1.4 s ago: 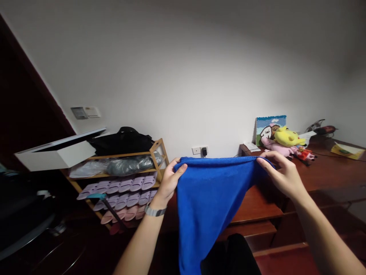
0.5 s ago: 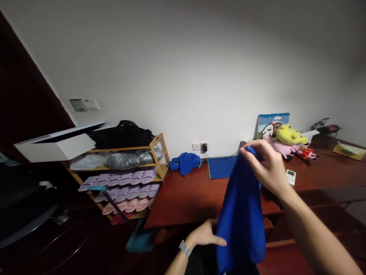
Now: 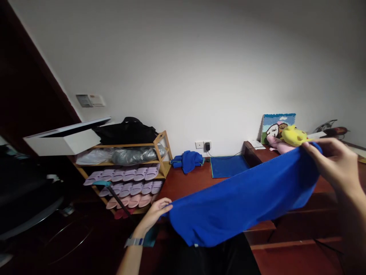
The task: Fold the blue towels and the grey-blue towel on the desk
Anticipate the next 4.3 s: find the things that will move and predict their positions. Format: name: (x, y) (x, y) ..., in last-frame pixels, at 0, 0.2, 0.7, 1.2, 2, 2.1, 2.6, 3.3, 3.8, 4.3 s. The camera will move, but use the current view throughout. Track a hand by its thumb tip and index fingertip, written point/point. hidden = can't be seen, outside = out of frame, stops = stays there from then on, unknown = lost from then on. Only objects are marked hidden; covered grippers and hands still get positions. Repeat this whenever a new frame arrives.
blue towel with white tag: (243, 202) (237, 201) (222, 210) (212, 201) stops
left hand: (173, 206)/(173, 204) (161, 201)/(161, 200) (156, 187)/(157, 186) (174, 177)/(175, 180) (181, 184)/(180, 180) (181, 186)/(179, 181) (179, 187)/(177, 182) (179, 188)/(178, 182) (179, 187)/(178, 182) (175, 188)/(175, 182)
right hand: (302, 145)/(306, 143) (299, 167)/(303, 166) (281, 176)/(285, 177) (247, 173)/(250, 177) (219, 179)/(217, 175) (206, 183)/(206, 177) (234, 183)/(234, 178) (211, 180)/(211, 175) (225, 185)/(227, 180) (228, 185)/(228, 178)

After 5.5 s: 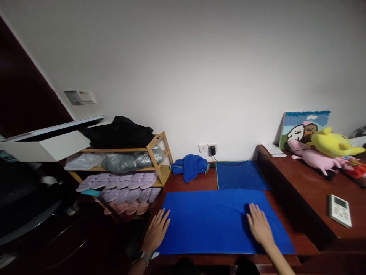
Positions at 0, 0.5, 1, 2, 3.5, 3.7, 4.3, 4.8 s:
blue towel with white tag: (217, 220) (217, 220) (217, 220) (218, 218) hidden (181, 224) (162, 219) (195, 252)
left hand: (169, 220)/(170, 210) (178, 201)/(178, 193) (180, 199)/(179, 193) (288, 253)/(289, 245) unknown
right hand: (247, 215)/(249, 205) (232, 200)/(233, 191) (260, 197)/(261, 190) (264, 193)/(261, 193) unknown

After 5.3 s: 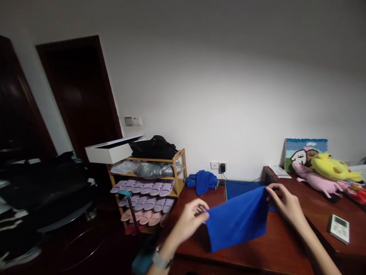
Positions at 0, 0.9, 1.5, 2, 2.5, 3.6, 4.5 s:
blue towel with white tag: (239, 219) (213, 228) (212, 232) stops
left hand: (210, 214)/(209, 210) (180, 244)/(184, 245) (180, 249)/(184, 252) (199, 225)/(204, 225) (217, 213)/(216, 206) (230, 217)/(229, 210) (201, 214)/(198, 206)
right hand: (267, 189)/(267, 189) (224, 234)/(224, 227) (233, 219)/(235, 212) (231, 213)/(234, 207) (231, 212)/(233, 206) (231, 217)/(232, 211) (225, 213)/(229, 207)

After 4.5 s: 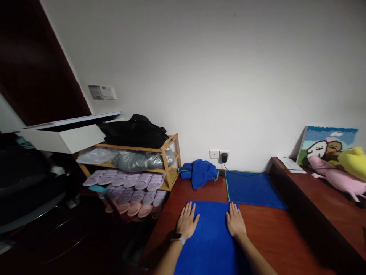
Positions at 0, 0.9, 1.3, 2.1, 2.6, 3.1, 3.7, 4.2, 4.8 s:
left hand: (198, 214)/(194, 203) (197, 210)/(192, 200) (198, 209)/(194, 199) (194, 229)/(189, 216) (211, 234)/(207, 219) (199, 244)/(194, 228) (193, 243)/(189, 227) (224, 244)/(220, 227) (195, 239)/(190, 223)
right hand: (227, 212)/(230, 204) (227, 212)/(230, 203) (227, 222)/(231, 212) (227, 225)/(231, 215) (230, 246)/(234, 231) (230, 246)/(234, 231) (231, 256)/(235, 240) (230, 255)/(233, 239) (228, 217)/(232, 207)

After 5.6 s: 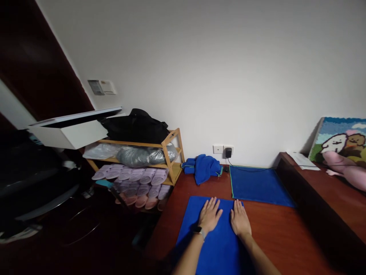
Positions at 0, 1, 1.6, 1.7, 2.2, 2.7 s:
left hand: (220, 210)/(219, 199) (220, 222)/(219, 208) (198, 219)/(195, 206) (199, 219)/(196, 205) (227, 236)/(225, 219) (197, 231)/(192, 216)
right hand: (231, 211)/(235, 202) (231, 211)/(235, 202) (230, 221)/(235, 210) (230, 229)/(235, 216) (231, 232)/(235, 219) (231, 235)/(236, 222)

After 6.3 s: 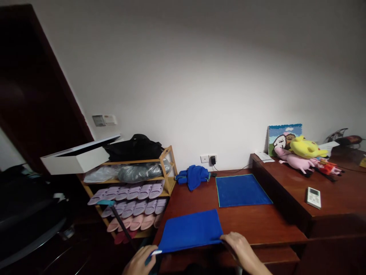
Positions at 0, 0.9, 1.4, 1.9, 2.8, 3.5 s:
blue towel with white tag: (192, 230) (239, 182) (238, 181) (240, 186) (238, 182) (238, 182)
left hand: (155, 253)/(159, 248) (214, 166)/(214, 168) (224, 190)/(226, 194) (222, 203)/(225, 203) (179, 211)/(179, 205) (180, 211)/(180, 204)
right hand: (224, 244)/(216, 242) (263, 163)/(259, 163) (264, 188)/(260, 186) (265, 198)/(263, 196) (231, 197)/(231, 190) (210, 190)/(206, 188)

